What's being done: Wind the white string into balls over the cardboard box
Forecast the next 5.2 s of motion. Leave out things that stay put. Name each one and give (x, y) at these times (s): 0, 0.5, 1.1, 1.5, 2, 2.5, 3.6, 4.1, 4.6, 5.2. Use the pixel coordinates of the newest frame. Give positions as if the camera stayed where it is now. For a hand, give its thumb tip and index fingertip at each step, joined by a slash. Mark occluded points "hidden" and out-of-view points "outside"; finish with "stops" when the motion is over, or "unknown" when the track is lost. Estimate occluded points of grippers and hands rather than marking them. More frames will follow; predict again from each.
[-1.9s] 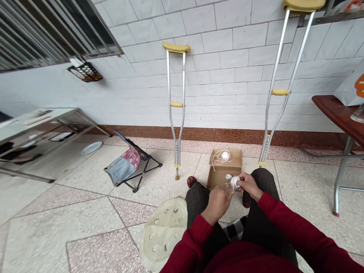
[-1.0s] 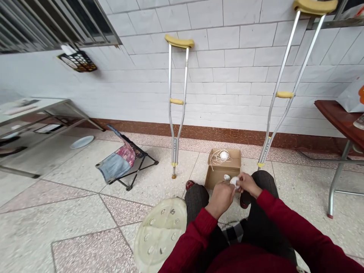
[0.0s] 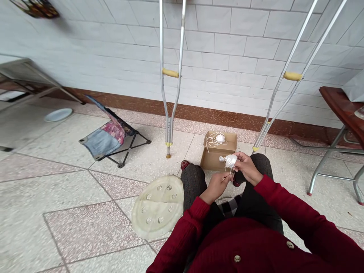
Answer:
large white string ball: (231, 161) (232, 190) (228, 180) (233, 163) (231, 184) (232, 158) (230, 168) (232, 159) (228, 190) (230, 176)
left hand: (233, 176)/(234, 183) (224, 165)/(226, 168) (223, 170)/(225, 173) (232, 174)/(231, 177) (226, 168)/(226, 171) (229, 176)/(229, 181) (225, 173)/(225, 179) (231, 173)/(231, 177) (227, 170)/(227, 174) (228, 171)/(228, 176)
right hand: (233, 162)/(234, 157) (233, 189)/(231, 185) (230, 182)/(227, 174) (235, 163)/(236, 161) (233, 187)/(235, 183) (234, 160)/(235, 158) (232, 170)/(233, 168) (234, 159)/(237, 158) (231, 189)/(232, 187) (231, 176)/(234, 175)

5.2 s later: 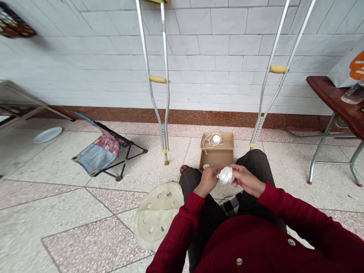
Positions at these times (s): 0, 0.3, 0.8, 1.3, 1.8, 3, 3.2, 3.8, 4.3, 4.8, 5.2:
large white string ball: (226, 175) (228, 174) (231, 143) (225, 155) (226, 165) (223, 154) (223, 157) (225, 152) (225, 187) (227, 147) (225, 185)
left hand: (224, 171)/(225, 175) (220, 158)/(222, 158) (231, 168)/(232, 173) (221, 149)/(220, 153) (218, 157)/(221, 158) (221, 171)/(222, 177) (222, 173)/(223, 180) (221, 165)/(221, 171) (217, 165)/(219, 167) (224, 172)/(226, 175) (218, 167)/(220, 169)
right hand: (227, 175)/(229, 174) (229, 174)/(232, 174) (233, 143)/(234, 142) (226, 156)/(229, 155) (229, 166)/(230, 163) (227, 160)/(222, 148) (225, 162)/(224, 155) (225, 156)/(230, 152) (229, 192)/(230, 182) (228, 152)/(232, 148) (228, 194)/(228, 184)

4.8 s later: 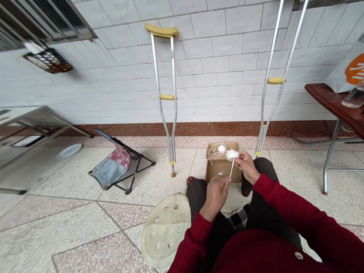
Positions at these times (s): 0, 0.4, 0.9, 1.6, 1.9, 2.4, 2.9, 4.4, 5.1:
large white string ball: (232, 155) (231, 194) (231, 164) (233, 183) (231, 160) (234, 167) (231, 188) (230, 163) (230, 184)
left hand: (230, 180)/(232, 183) (224, 175)/(226, 178) (227, 176)/(226, 183) (226, 174)/(226, 180) (232, 185)/(232, 192) (233, 178)/(232, 182) (221, 164)/(223, 165) (228, 170)/(228, 173) (226, 169)/(227, 171)
right hand: (233, 159)/(237, 156) (234, 203)/(235, 192) (233, 168)/(235, 164) (235, 188)/(237, 182) (235, 165)/(237, 161) (236, 170)/(240, 166) (236, 194)/(238, 185) (230, 169)/(232, 161) (232, 193)/(230, 179)

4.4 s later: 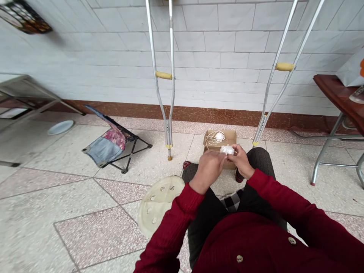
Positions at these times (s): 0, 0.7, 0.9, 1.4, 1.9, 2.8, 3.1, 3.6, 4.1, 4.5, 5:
large white string ball: (227, 150) (225, 170) (226, 149) (231, 148) (234, 147) (228, 154) (229, 179) (232, 148) (231, 156) (227, 183) (229, 152)
left hand: (225, 157)/(224, 160) (222, 156)/(223, 158) (225, 154)/(225, 157) (230, 173)/(230, 179) (222, 175)/(224, 189) (228, 171)/(227, 178) (221, 161)/(221, 165) (230, 172)/(230, 179) (228, 162)/(227, 166) (223, 165)/(224, 168) (230, 171)/(230, 178)
right hand: (227, 156)/(230, 148) (227, 179)/(226, 166) (225, 155)/(230, 149) (231, 155)/(234, 145) (234, 150)/(238, 145) (230, 158)/(232, 152) (234, 184)/(232, 175) (235, 153)/(237, 148) (232, 160)/(234, 155) (232, 187)/(228, 177) (231, 156)/(232, 148)

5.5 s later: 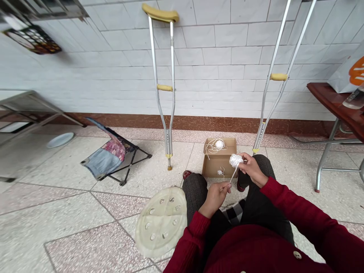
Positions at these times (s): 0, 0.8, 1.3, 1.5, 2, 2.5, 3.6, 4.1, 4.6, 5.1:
large white string ball: (235, 161) (228, 163) (231, 189) (232, 173) (227, 193) (228, 162) (229, 167) (229, 171) (227, 183) (228, 172)
left hand: (230, 185)/(231, 194) (229, 180)/(229, 184) unknown
right hand: (236, 164)/(236, 158) (230, 167)/(230, 161) (234, 196)/(232, 185) (234, 178)/(232, 171) (233, 197)/(229, 187) (230, 167)/(231, 161) (229, 171)/(232, 166) (230, 174)/(229, 165) (228, 190)/(226, 178) (228, 178)/(229, 170)

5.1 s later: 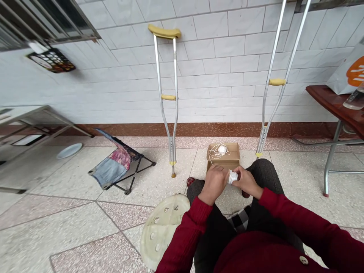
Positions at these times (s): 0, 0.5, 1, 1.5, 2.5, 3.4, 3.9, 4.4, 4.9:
large white string ball: (233, 177) (229, 175) (234, 184) (234, 177) (232, 195) (231, 188) (235, 171) (232, 197) (233, 180)
left hand: (228, 172)/(227, 176) (228, 185)/(230, 190) (231, 177)/(230, 182) (228, 188)/(231, 195) (228, 183)/(229, 188) (228, 184)/(230, 188) (230, 174)/(230, 179) (231, 183)/(232, 187) (229, 177)/(230, 179)
right hand: (233, 183)/(233, 174) (232, 183)/(231, 174) (235, 191)/(235, 181) (235, 185)/(236, 175) (237, 200)/(235, 189) (233, 194)/(234, 184) (235, 175)/(238, 171) (235, 202)/(234, 192) (232, 183)/(233, 177)

